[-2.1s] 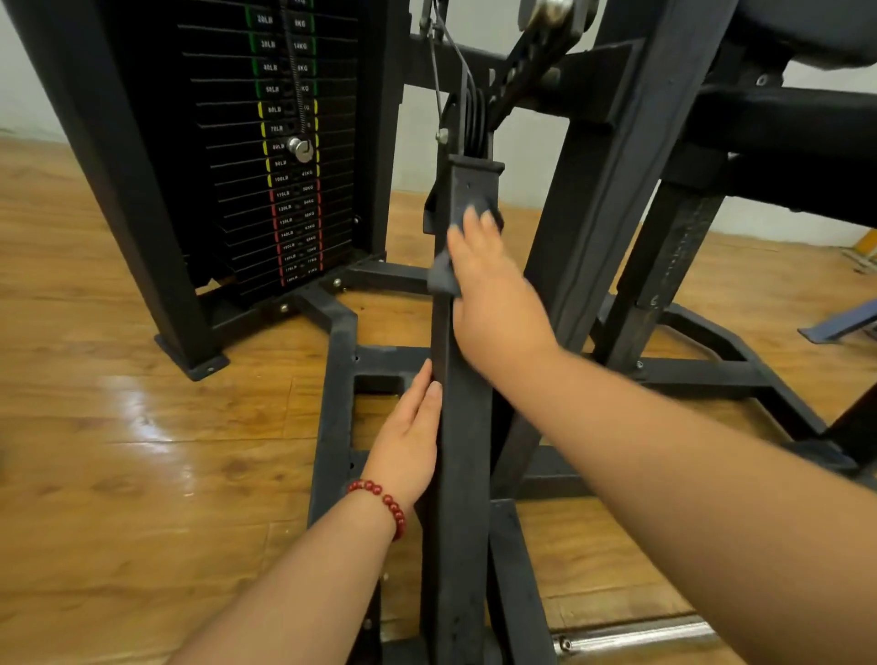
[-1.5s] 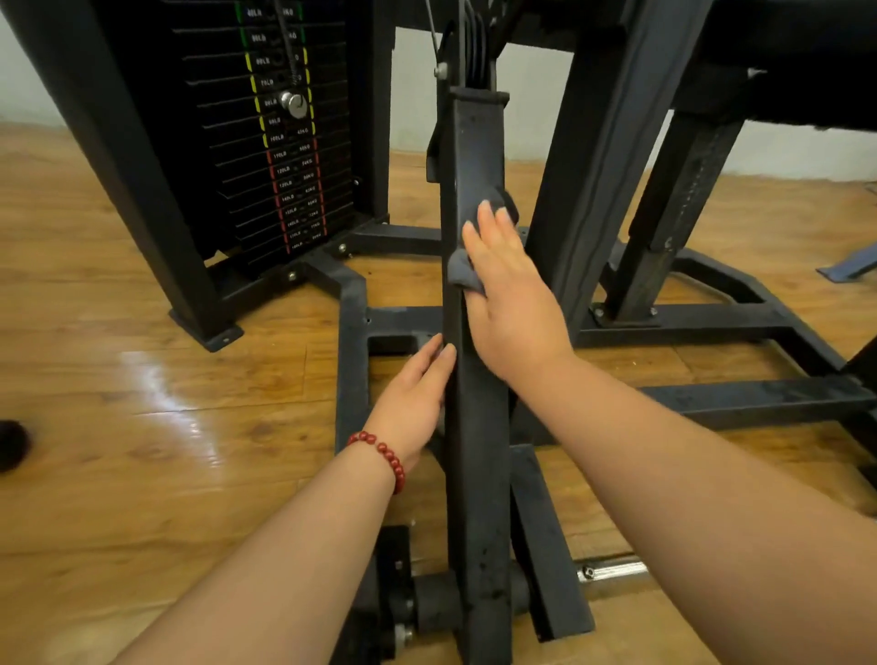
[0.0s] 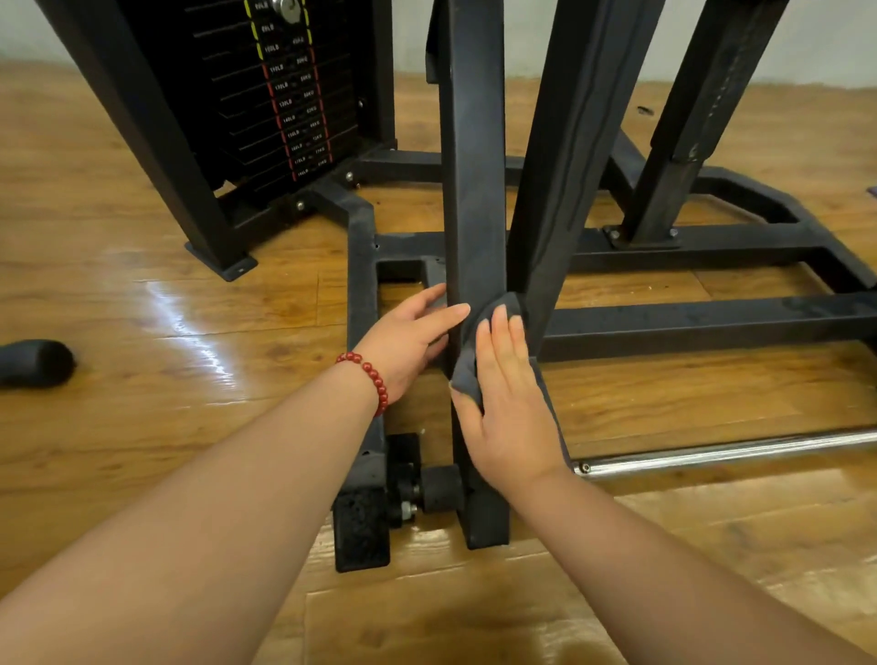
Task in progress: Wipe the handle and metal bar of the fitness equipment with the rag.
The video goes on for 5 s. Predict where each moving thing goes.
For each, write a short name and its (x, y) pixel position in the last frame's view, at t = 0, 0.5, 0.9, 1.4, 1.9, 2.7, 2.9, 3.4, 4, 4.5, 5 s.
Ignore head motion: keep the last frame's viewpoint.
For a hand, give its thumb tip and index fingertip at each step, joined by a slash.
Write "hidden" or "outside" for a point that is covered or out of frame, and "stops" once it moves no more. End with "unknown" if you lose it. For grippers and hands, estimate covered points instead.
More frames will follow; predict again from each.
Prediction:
gray and purple rag: (481, 346) (481, 383) (477, 420) (486, 424) (487, 457) (500, 514) (487, 468) (488, 510) (469, 356) (368, 244) (424, 127)
left hand: (464, 312)/(448, 284) (471, 358)/(440, 308) (468, 367)/(449, 324) (476, 394)/(449, 326) (472, 404)/(452, 333) (470, 413)/(454, 343) (470, 414)/(456, 344) (477, 376)/(460, 338) (451, 305)/(467, 318) (350, 198)/(348, 206) (430, 121)/(415, 106)
right hand: (456, 386)/(489, 320) (464, 424)/(491, 358) (452, 462)/(479, 391) (460, 461)/(475, 395) (461, 500)/(481, 433) (482, 574)/(482, 498) (458, 527)/(473, 450) (487, 525)/(469, 484) (493, 313)/(480, 308) (482, 196)/(501, 172) (463, 187)/(507, 126)

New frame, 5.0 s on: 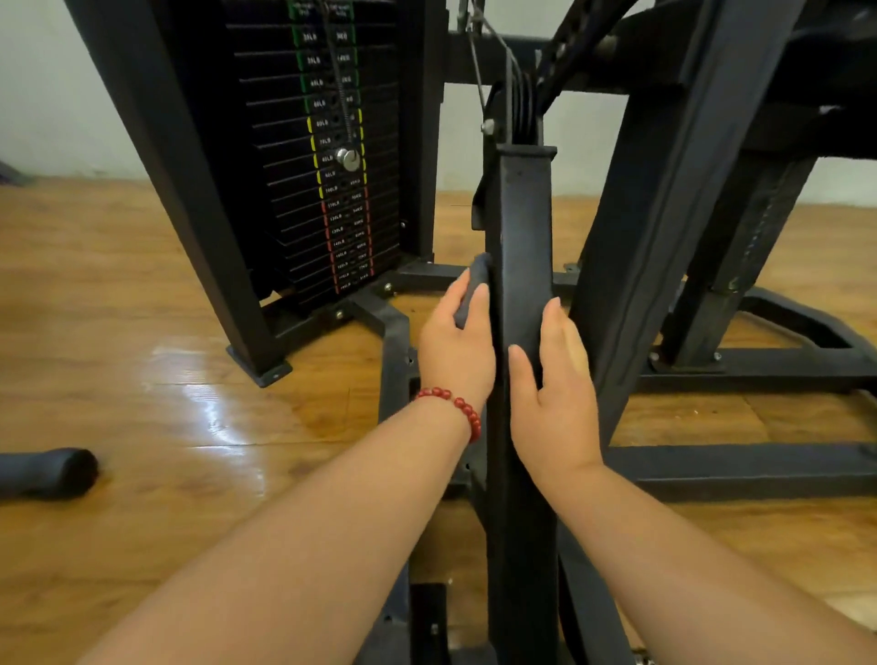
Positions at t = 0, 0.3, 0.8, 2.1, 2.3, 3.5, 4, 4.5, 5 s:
gray and purple rag: (474, 285) (482, 191) (484, 205) (483, 258) (479, 232) (481, 266) (481, 268) (481, 285) (481, 297)
left hand: (481, 283)/(465, 264) (479, 200)/(488, 197) (481, 228)/(482, 201) (491, 283)/(490, 245) (476, 245)/(481, 221) (484, 275)/(482, 262) (482, 284)/(480, 261) (480, 302)/(481, 281) (488, 328)/(487, 299)

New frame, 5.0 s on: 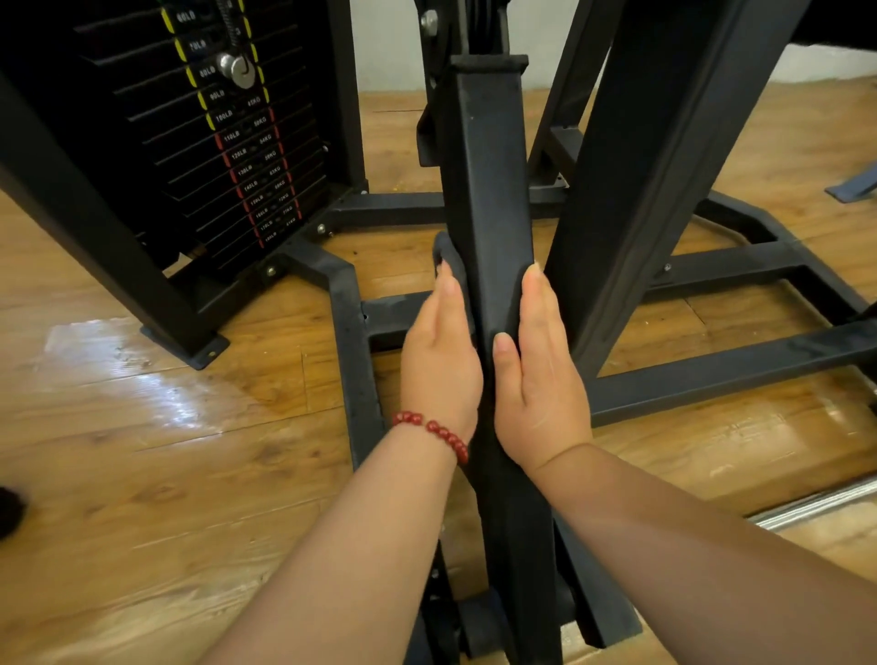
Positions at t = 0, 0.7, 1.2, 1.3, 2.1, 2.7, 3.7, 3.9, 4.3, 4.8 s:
gray and purple rag: (449, 263) (460, 298) (461, 280) (457, 284) (462, 325) (472, 358) (475, 396) (467, 433) (474, 430) (476, 480)
left hand: (462, 301)/(455, 263) (450, 299)/(469, 301) (449, 287)/(465, 276) (457, 292)/(466, 285) (465, 341)/(454, 323) (478, 374)/(468, 348) (480, 424)/(466, 395) (467, 441)/(463, 428) (472, 452)/(464, 427) (476, 496)/(483, 473)
right hand: (498, 327)/(533, 265) (507, 325)/(538, 258) (507, 325)/(538, 267) (506, 326)/(539, 265) (510, 330)/(538, 269) (509, 385)/(546, 327) (514, 389)/(547, 331) (513, 391)/(546, 333) (511, 460)/(554, 387) (518, 496)/(535, 416)

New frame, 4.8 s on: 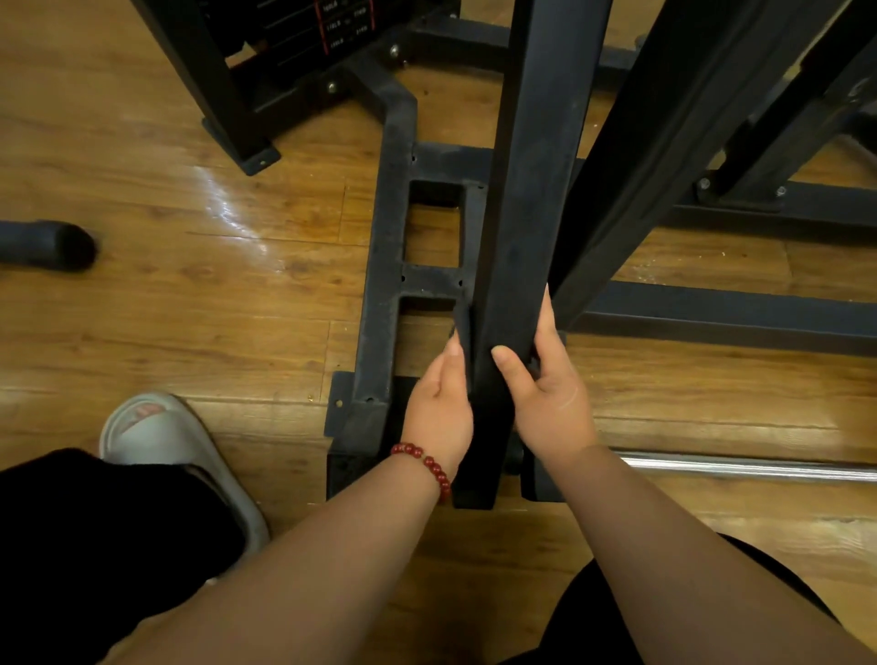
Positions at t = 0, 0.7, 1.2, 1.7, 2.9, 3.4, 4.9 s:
gray and purple rag: (462, 324) (467, 322) (462, 343) (474, 291) outside outside (655, 41)
left hand: (455, 335)/(472, 322) (461, 340)/(465, 321) (455, 358)/(460, 342) (468, 306)/(473, 290) outside outside (682, 63)/(659, 15)
right hand: (496, 348)/(540, 279) (485, 362)/(535, 289) (486, 362)/(533, 294) (483, 361)/(530, 290) outside outside (719, 92)/(781, 1)

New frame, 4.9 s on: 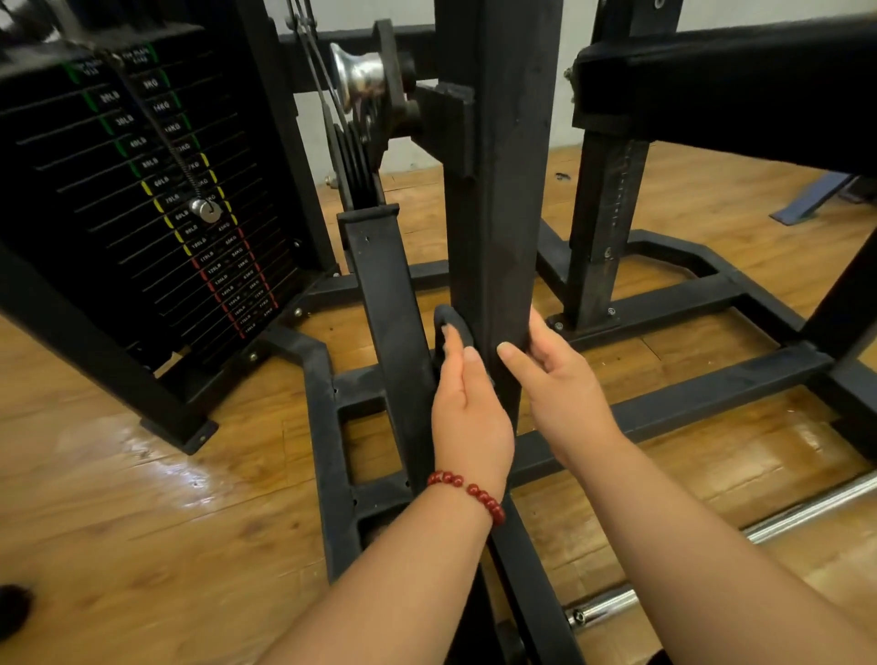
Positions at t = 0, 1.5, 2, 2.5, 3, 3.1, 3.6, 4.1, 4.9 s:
gray and purple rag: (449, 333) (616, 44) (531, 125) (526, 230) (533, 290) (541, 239) (530, 271) (530, 331) (540, 383)
left hand: (468, 345)/(447, 315) (485, 56)/(501, 9) (454, 50)/outside (484, 150)/(516, 9) (504, 192)/(530, 42) (502, 193)/(533, 44) (486, 274)/(515, 177) (482, 312)/(517, 230) (499, 380)/(531, 308)
right hand: (500, 344)/(507, 289) (653, 15)/(691, 12) (529, 183)/(561, 86) (508, 285)/(543, 209) (508, 330)/(520, 256) (512, 281)/(530, 199) (503, 308)/(529, 238) (507, 357)/(554, 323) (527, 399)/(560, 381)

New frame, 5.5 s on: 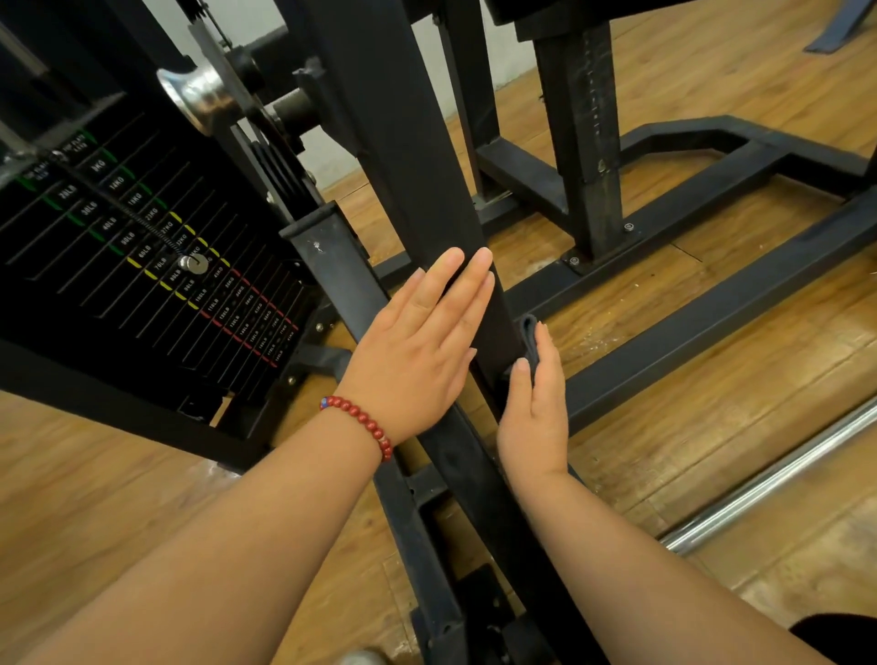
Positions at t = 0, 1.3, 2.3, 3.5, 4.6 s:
gray and purple rag: (526, 343) (459, 442) outside outside outside
left hand: (479, 342)/(488, 264) (370, 488)/(381, 450) (385, 658)/(404, 622) (412, 655)/(433, 612) outside/(461, 645)
right hand: (526, 360)/(543, 322) (465, 462)/(451, 431) (430, 664)/outside outside outside

